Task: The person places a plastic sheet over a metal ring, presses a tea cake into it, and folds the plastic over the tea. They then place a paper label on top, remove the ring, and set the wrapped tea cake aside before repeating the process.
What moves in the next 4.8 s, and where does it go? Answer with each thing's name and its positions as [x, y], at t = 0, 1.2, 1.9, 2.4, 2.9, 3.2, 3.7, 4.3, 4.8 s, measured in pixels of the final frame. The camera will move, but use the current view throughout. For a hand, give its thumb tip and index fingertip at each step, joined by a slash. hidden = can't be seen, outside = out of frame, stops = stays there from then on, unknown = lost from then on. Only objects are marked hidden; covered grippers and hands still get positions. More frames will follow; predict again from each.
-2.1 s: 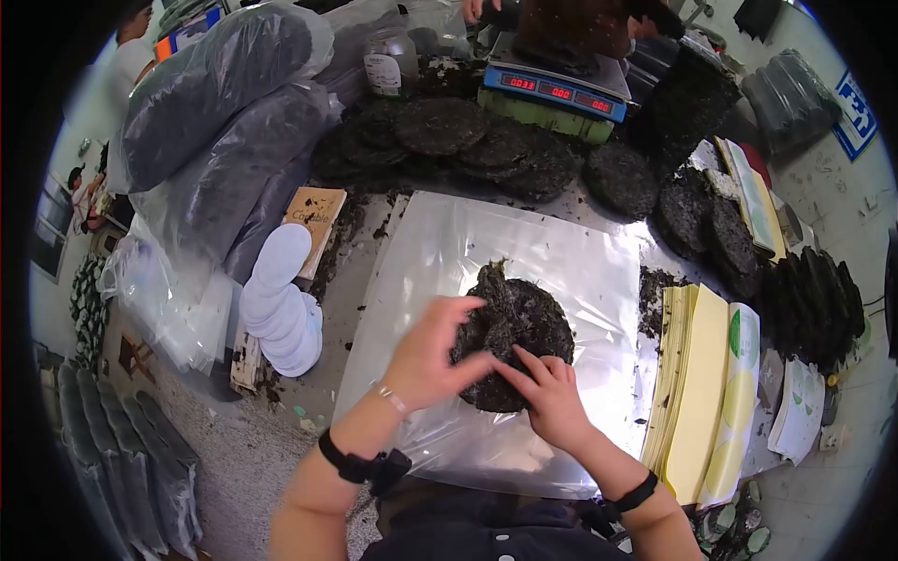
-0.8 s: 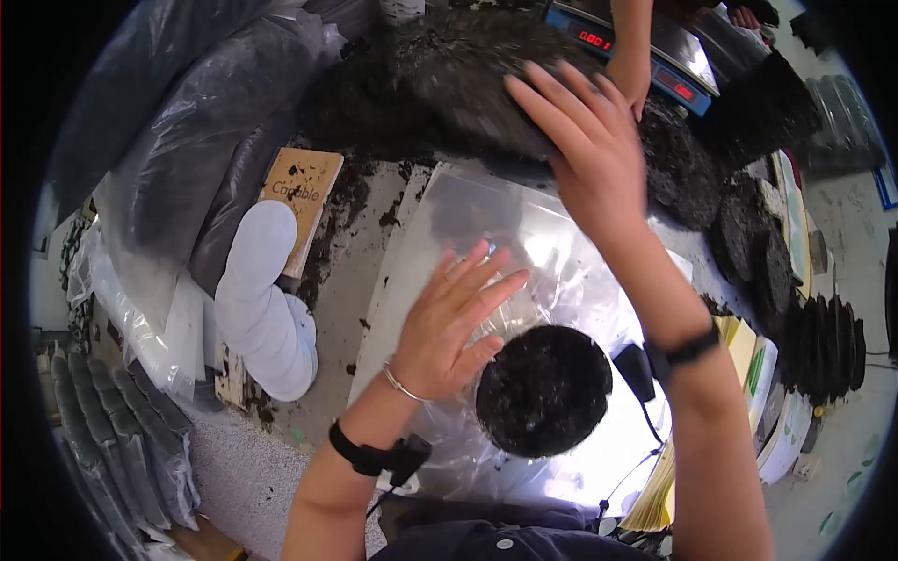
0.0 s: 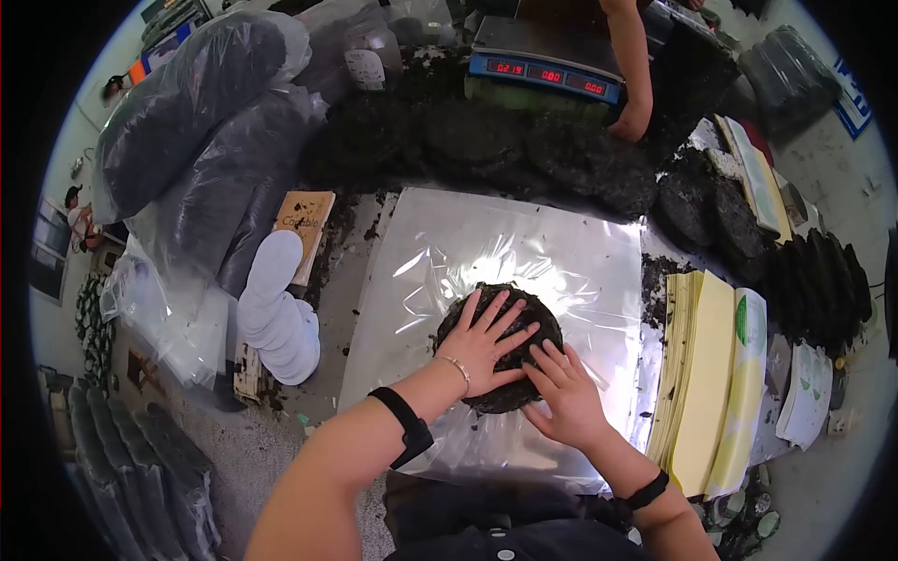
round green and white label: hidden hidden hidden hidden hidden [752, 315] [758, 324] [768, 330] [510, 335]
left hand: [523, 375]/[535, 326] [527, 560]/[538, 536] [478, 425]/[463, 367] [493, 346]/[508, 325] [497, 352]/[516, 301] [502, 357]/[523, 315] [513, 375]/[524, 325] [514, 376]/[524, 319] [516, 363]/[512, 337]
right hand: [529, 403]/[529, 369] [526, 420]/[614, 356] [497, 345]/[497, 317] [500, 371]/[498, 339] [505, 344]/[514, 307] [512, 376]/[511, 341] [739, 340]/[742, 324] [780, 339]/[778, 347] [517, 403]/[525, 349]

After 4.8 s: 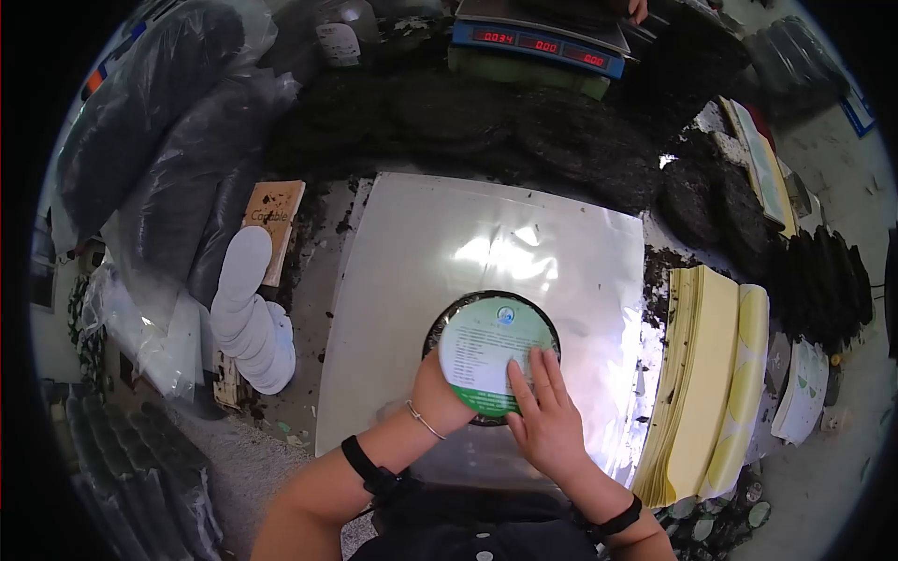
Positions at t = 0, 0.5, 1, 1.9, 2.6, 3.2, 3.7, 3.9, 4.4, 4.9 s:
metal ring mold: [492, 358] [492, 358] [492, 358] [628, 492] outside [680, 531] [496, 339] [491, 332] stops
dark round tea cake: [492, 358] [485, 360] [468, 372] [489, 332] hidden hidden hidden hidden hidden hidden
clear plastic sheet: [492, 358] [484, 360] [469, 371] [489, 330] hidden hidden hidden hidden hidden hidden
round green and white label: [495, 356] [472, 351] [452, 386] [495, 351] hidden hidden hidden hidden hidden hidden
white paper disc: hidden hidden hidden hidden hidden hidden hidden hidden [223, 285] [246, 251]
dark round tea cake: hidden hidden hidden hidden hidden hidden hidden hidden [569, 144] [562, 114]
left hand: [503, 377]/[499, 346] [457, 419]/[458, 383] [435, 326]/[439, 308] [460, 344]/[449, 321] [583, 470]/[575, 466] [578, 478]/[576, 474] [613, 441]/[604, 431] [600, 475]/[588, 469] [510, 508]/[527, 479] [265, 283]/[259, 284]
right hand: [505, 419]/[513, 364] [474, 359]/[478, 303] [437, 396]/[427, 354] [608, 439]/[597, 401] [659, 546]/[624, 530] [711, 512]/[662, 490] [509, 409]/[461, 396] [478, 521]/[465, 495] [554, 458]/[555, 440] [568, 167]/[574, 116]

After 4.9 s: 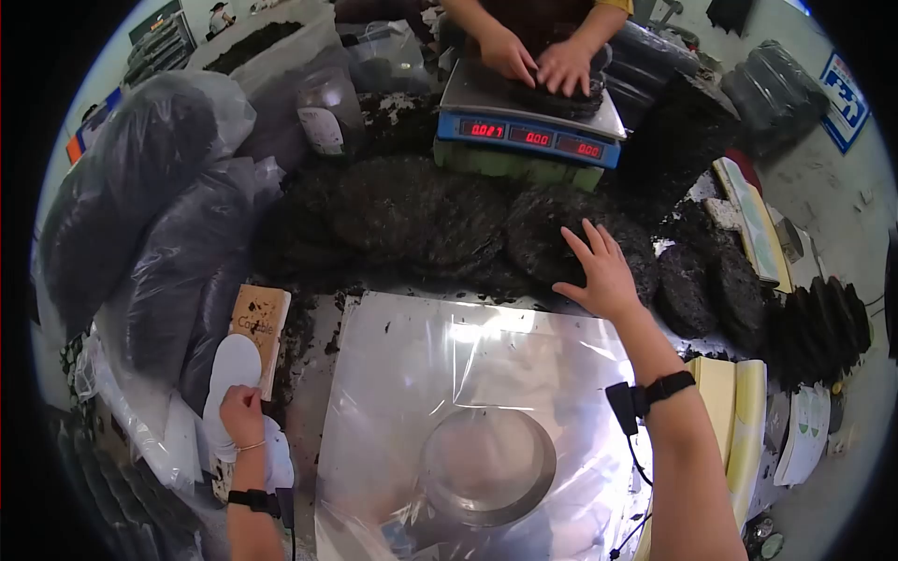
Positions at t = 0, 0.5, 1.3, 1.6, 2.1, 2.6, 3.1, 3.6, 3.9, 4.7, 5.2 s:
clear plastic sheet: [484, 442] [484, 442] [484, 442] [484, 442] [490, 450] [481, 465] [481, 465] [481, 465] [481, 465] [475, 468] [485, 464]
white paper disc: [236, 367] [221, 405] hidden hidden hidden hidden hidden hidden hidden hidden hidden
dark round tea cake: [558, 236] [576, 262] [493, 495] [490, 463] [484, 450] [472, 492] hidden hidden hidden hidden hidden
dark round tea cake: hidden hidden hidden hidden [562, 242] [534, 394] [491, 470] [486, 468] [485, 457] [479, 491] [489, 472]
left hand: [257, 393]/[251, 394] [219, 414]/[219, 403] [476, 525]/[481, 435] [469, 500]/[476, 428] [485, 430]/[492, 377] [346, 476]/[369, 427] [523, 490]/[540, 448] [517, 484]/[520, 437] [533, 487]/[533, 436] outside/[444, 548] [500, 504]/[491, 472]
right hand: [563, 284]/[570, 228] [604, 290]/[585, 251] [510, 530]/[514, 456] [489, 494]/[496, 435] [525, 375]/[525, 371] [559, 468]/[540, 459] [522, 531]/[503, 508] [522, 498]/[517, 479] [633, 422]/[639, 408] [508, 525]/[594, 469] [488, 469]/[480, 439]

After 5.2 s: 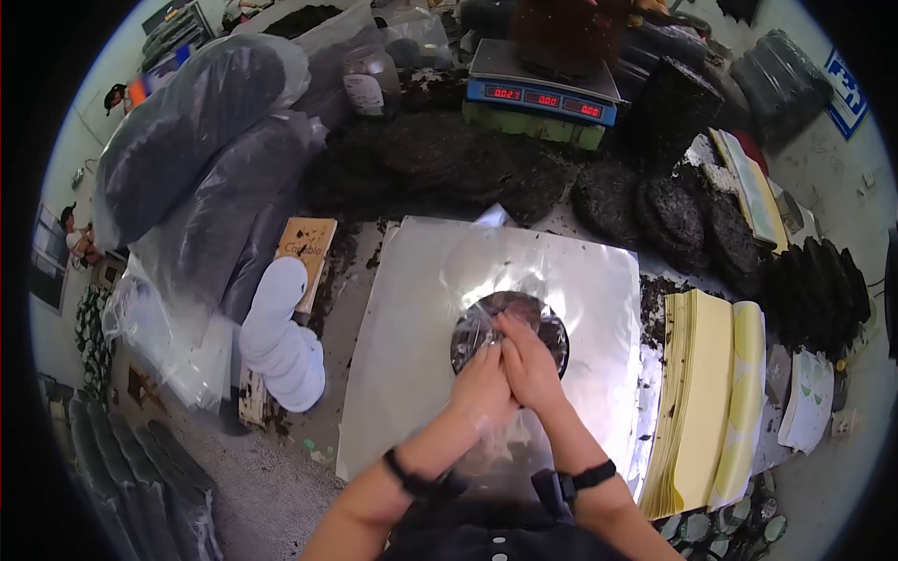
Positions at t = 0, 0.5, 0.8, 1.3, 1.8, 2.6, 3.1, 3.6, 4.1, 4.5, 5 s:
clear plastic sheet: [505, 358] [512, 350] [512, 362] [501, 359] [485, 345] [493, 354] [493, 355] [497, 356] [506, 360] stops
round green and white label: hidden hidden hidden hidden hidden [735, 467] [738, 462] [782, 512] [795, 506] [550, 362] [565, 346]
left hand: [519, 387]/[511, 355] [500, 352]/[510, 343] [499, 353]/[509, 333] [521, 375]/[536, 332] [505, 368]/[527, 336] [515, 371]/[533, 337] [515, 370]/[533, 337] [517, 371]/[532, 338] [533, 384]/[533, 337] [528, 392]/[524, 346] [528, 376]/[531, 339]
right hand: [508, 344]/[502, 320] [510, 369]/[512, 352] [509, 369]/[514, 326] [561, 396]/[550, 373] [720, 484]/[737, 482] [772, 503]/[773, 503] [720, 477]/[725, 467] [780, 502]/[780, 505] [800, 510]/[796, 503] [586, 386]/[578, 363] [555, 401]/[572, 355]

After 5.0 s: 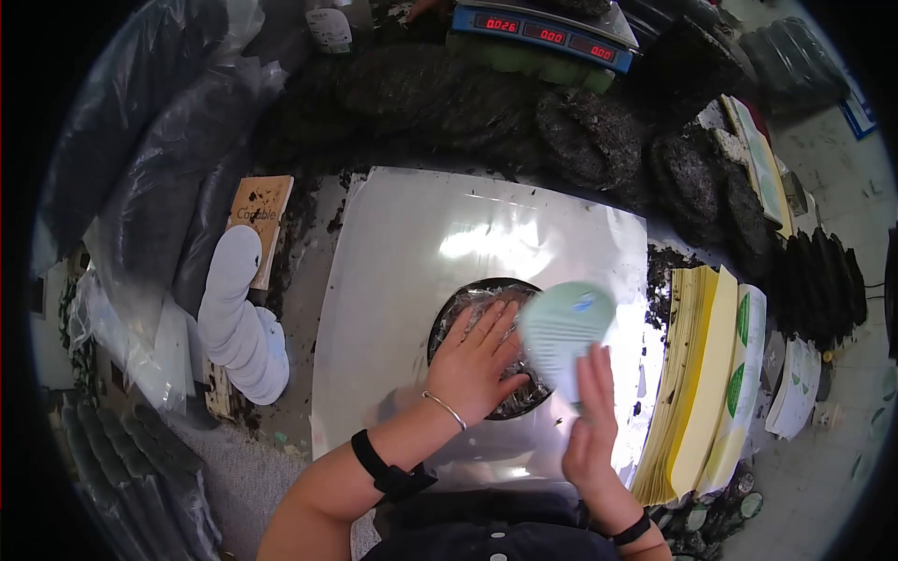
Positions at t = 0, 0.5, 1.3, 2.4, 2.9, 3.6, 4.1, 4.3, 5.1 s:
metal ring mold: [495, 349] [495, 349] [492, 356] [620, 550] [717, 520] [517, 382] [497, 375] stops
clear plastic sheet: [495, 349] [499, 348] [486, 369] hidden hidden hidden hidden hidden hidden
dark round tea cake: [495, 349] [499, 348] [486, 369] hidden hidden hidden hidden hidden hidden
round green and white label: [567, 334] [506, 351] [489, 363] hidden hidden hidden hidden hidden hidden
white paper disc: hidden hidden hidden hidden hidden hidden [220, 280] [220, 280] [234, 253]
left hand: [522, 369]/[527, 324] [522, 364]/[525, 330] [447, 306]/[456, 290] [610, 474]/[601, 467] [581, 462]/[572, 462] [624, 424]/[620, 410] [424, 486]/[395, 447] [397, 499]/[374, 461] [242, 272]/[237, 283]
right hand: [556, 412]/[581, 359] [508, 407]/[518, 339] [478, 455]/[459, 418] [640, 533]/[589, 533] [704, 533]/[693, 510] [468, 449]/[460, 433] [562, 461]/[562, 439] [568, 490]/[572, 464] [646, 178]/[668, 134]

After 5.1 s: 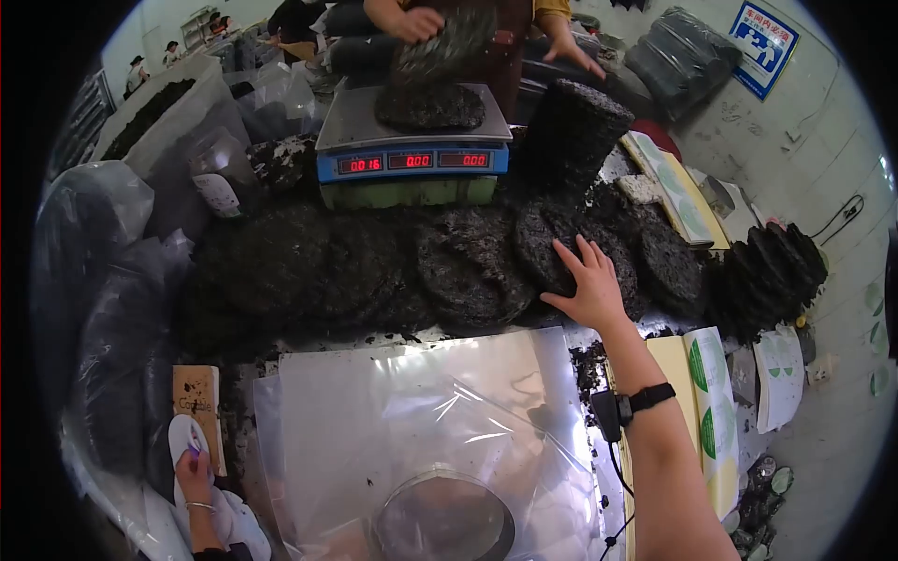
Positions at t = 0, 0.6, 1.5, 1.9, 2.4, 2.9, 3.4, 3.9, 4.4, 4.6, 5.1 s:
white paper disc: [188, 442] outside [418, 559] outside outside hidden hidden hidden hidden hidden hidden
dark round tea cake: [558, 250] [558, 250] [558, 250] [564, 250] [562, 367] [447, 541] [442, 527] [444, 536] hidden hidden hidden
dark round tea cake: hidden hidden hidden hidden hidden [573, 264] [573, 264] [579, 244] outside [444, 539] [441, 526]
left hand: [200, 454]/[199, 464] outside outside outside outside/[460, 557] outside/[420, 519] [447, 557]/[423, 501] [435, 539]/[411, 498] outside/[376, 552] [482, 555]/[490, 519] [485, 537]/[470, 485]
right hand: [547, 293]/[560, 236] [567, 312]/[578, 258] [586, 325]/[607, 285] [574, 294]/[566, 247] [618, 423]/[598, 402] outside/[451, 549] [452, 543]/[440, 507] [591, 285]/[580, 246] outside outside outside/[476, 557]

